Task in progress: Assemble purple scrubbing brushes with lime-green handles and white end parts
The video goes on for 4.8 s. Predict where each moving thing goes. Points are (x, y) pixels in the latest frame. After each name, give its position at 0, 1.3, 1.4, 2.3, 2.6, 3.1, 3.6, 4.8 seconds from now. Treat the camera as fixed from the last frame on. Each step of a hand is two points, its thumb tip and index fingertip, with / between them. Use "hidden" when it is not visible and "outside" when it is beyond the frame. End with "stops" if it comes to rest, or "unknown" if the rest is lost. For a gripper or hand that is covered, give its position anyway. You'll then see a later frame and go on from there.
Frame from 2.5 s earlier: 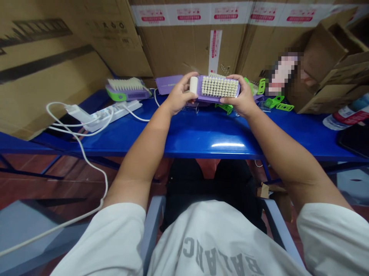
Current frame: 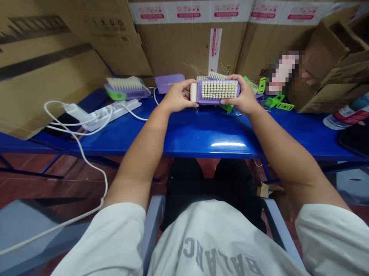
left hand: (198, 110)/(198, 84) (197, 111)/(199, 85) (197, 111)/(199, 85) (198, 111)/(198, 86) (197, 110)/(197, 86) (197, 111)/(198, 85) (199, 109)/(199, 83) (196, 89)/(197, 84)

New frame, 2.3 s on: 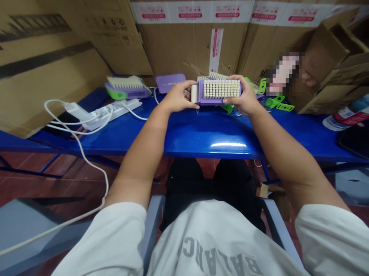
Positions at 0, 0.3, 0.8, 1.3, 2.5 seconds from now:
left hand: (199, 111)/(199, 86) (198, 110)/(198, 86) (198, 111)/(199, 85) (200, 109)/(200, 83) (197, 89)/(199, 84)

